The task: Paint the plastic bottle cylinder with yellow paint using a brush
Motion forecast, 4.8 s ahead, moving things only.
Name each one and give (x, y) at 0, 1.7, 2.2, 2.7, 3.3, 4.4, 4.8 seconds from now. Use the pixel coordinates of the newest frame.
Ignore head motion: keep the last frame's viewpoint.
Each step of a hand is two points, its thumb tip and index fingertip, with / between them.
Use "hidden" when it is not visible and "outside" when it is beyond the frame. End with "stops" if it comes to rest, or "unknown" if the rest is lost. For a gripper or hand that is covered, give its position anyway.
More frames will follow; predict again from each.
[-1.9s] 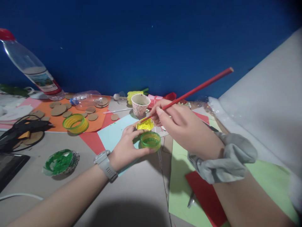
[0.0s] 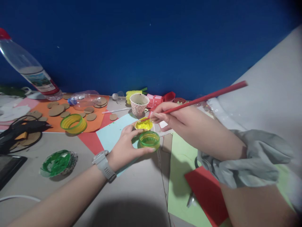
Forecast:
green and yellow painted plastic cylinder: (149, 141) (149, 142) (150, 143) (150, 144) (147, 142) (141, 134) (143, 136)
long red paintbrush: (189, 104) (203, 88) (201, 87) (201, 88) (206, 84) (277, 191) (257, 185)
left hand: (155, 150)/(147, 131) (154, 151)/(149, 132) (154, 154)/(150, 132) (154, 155)/(149, 132) (151, 152)/(147, 131) (142, 139)/(141, 123) (143, 142)/(145, 126)
right hand: (158, 112)/(151, 120) (175, 96)/(177, 105) (180, 90)/(185, 98) (182, 93)/(185, 99) (189, 80)/(186, 93) (265, 177)/(259, 178) (251, 174)/(250, 178)

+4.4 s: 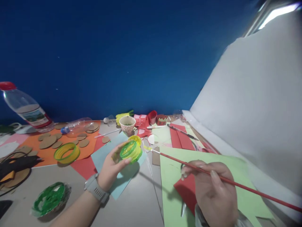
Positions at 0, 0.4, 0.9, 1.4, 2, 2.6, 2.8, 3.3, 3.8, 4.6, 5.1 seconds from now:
green and yellow painted plastic cylinder: (131, 151) (133, 154) (133, 154) (133, 155) (134, 158) (140, 172) (140, 175) (141, 184) (140, 184) (135, 179) (135, 176)
long red paintbrush: (212, 174) (203, 173) (204, 167) (206, 168) (175, 160) (176, 162) (174, 163) (166, 167) (167, 166) (169, 164) (163, 165)
left hand: (132, 156)/(130, 142) (132, 158)/(133, 144) (134, 159)/(134, 145) (133, 159)/(135, 145) (134, 166)/(134, 146) (136, 180)/(142, 158) (134, 181)/(143, 159) (131, 183)/(149, 165) (130, 185)/(149, 164) (121, 173)/(142, 161) (121, 171)/(140, 160)
right hand: (207, 166)/(202, 168) (201, 167)/(198, 169) (200, 163)/(197, 165) (203, 161)/(199, 164) (185, 154)/(185, 157) (183, 153)/(182, 159) (182, 152)/(182, 158) (174, 155)/(175, 160) (175, 152)/(174, 159) (180, 153)/(179, 157) (175, 159)/(175, 160)

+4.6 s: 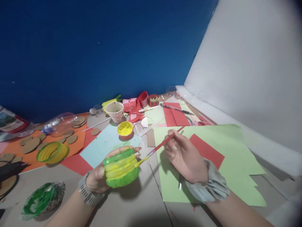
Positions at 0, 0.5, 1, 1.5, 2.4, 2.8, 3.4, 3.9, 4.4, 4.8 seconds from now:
green and yellow painted plastic cylinder: (121, 168) (123, 164) (118, 162) (119, 161) (117, 158) (120, 153) (124, 152) (127, 152) (129, 154) (129, 154)
long red paintbrush: (160, 145) (153, 147) (154, 143) (155, 143) (159, 140) (160, 135) (159, 144) (188, 141) (199, 137) (200, 138)
left hand: (103, 166)/(130, 148) (103, 163)/(127, 147) (99, 159)/(124, 144) (99, 159)/(125, 143) (96, 157)/(124, 142) (102, 150)/(124, 138) (108, 152)/(126, 139) (121, 156)/(129, 139) (123, 157)/(131, 139) (123, 158)/(132, 140)
right hand: (171, 131)/(171, 135) (166, 138)/(165, 139) (166, 137)/(165, 137) (168, 137)/(168, 136) (170, 134)/(170, 135) (170, 129)/(169, 134) (173, 133)/(170, 137) (192, 128)/(189, 140) (196, 127)/(193, 137) (197, 128)/(196, 138)

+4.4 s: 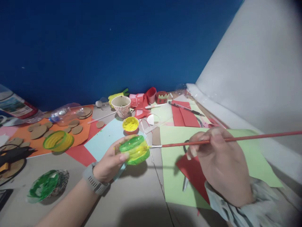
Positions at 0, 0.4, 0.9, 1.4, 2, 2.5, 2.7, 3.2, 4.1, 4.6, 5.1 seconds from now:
long red paintbrush: (217, 141) (218, 141) (220, 142) (220, 147) (218, 153) (221, 152) (219, 150) (219, 151) (213, 158) (214, 154) (217, 151)
left hand: (129, 153)/(137, 135) (129, 154)/(138, 136) (131, 153)/(139, 136) (132, 152)/(136, 136) (136, 154)/(137, 137) (135, 155)/(138, 137) (133, 158)/(140, 140) (131, 157)/(140, 140) (135, 149)/(137, 135) (131, 150)/(137, 135) (127, 153)/(139, 139)
right hand: (214, 129)/(209, 139) (216, 129)/(213, 141) (220, 129)/(216, 142) (223, 134)/(219, 147) (230, 139)/(229, 152) (230, 136)/(229, 151) (221, 134)/(220, 148) (224, 135)/(222, 149) (224, 147)/(221, 157) (232, 143)/(231, 156) (231, 137)/(231, 152)

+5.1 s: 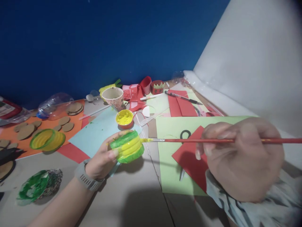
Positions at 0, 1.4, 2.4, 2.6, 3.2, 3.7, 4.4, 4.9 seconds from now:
green and yellow painted plastic cylinder: (127, 147) (127, 151) (121, 149) (119, 146) (88, 143) (87, 163) (94, 181) (92, 183)
long red paintbrush: (217, 141) (214, 146) (218, 136) (245, 126) (207, 123) (156, 138) (174, 144) (169, 140)
left hand: (118, 149)/(131, 132) (116, 155)/(134, 134) (104, 149)/(126, 133) (100, 144)/(123, 131) (64, 143)/(91, 126) (71, 169)/(94, 141) (69, 197)/(105, 154) (64, 202)/(104, 156)
right hand: (234, 123)/(233, 141) (228, 131)/(221, 145) (219, 120)/(216, 134) (244, 110)/(236, 124) (205, 111)/(188, 119) (151, 136)/(142, 133) (175, 133)/(168, 147) (161, 133)/(161, 147)

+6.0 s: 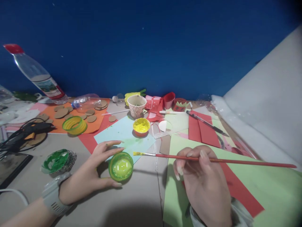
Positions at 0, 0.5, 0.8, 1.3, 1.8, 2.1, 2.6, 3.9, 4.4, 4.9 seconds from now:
green and yellow painted plastic cylinder: (121, 167) (122, 164) (119, 161) (118, 158) (118, 156) (118, 158) (116, 157) (111, 156) (120, 164) (118, 161)
long red paintbrush: (208, 160) (207, 159) (207, 158) (205, 158) (204, 157) (204, 157) (202, 158) (200, 156) (192, 171) (189, 174)
left hand: (118, 183)/(124, 149) (117, 174)/(116, 137) (116, 171)/(120, 145) (112, 161)/(115, 138) (108, 159)/(116, 142) (107, 160)/(117, 144) (121, 175)/(118, 146) (113, 164)/(112, 141) (121, 176)/(119, 152) (122, 167)/(119, 149)
right hand: (201, 148)/(191, 159) (196, 148)/(187, 157) (196, 149)/(188, 157) (195, 148)/(187, 157) (193, 148)/(187, 158) (193, 147)/(186, 158) (190, 148)/(184, 158) (188, 147)/(182, 157) (180, 163)/(173, 173) (177, 164)/(169, 170)

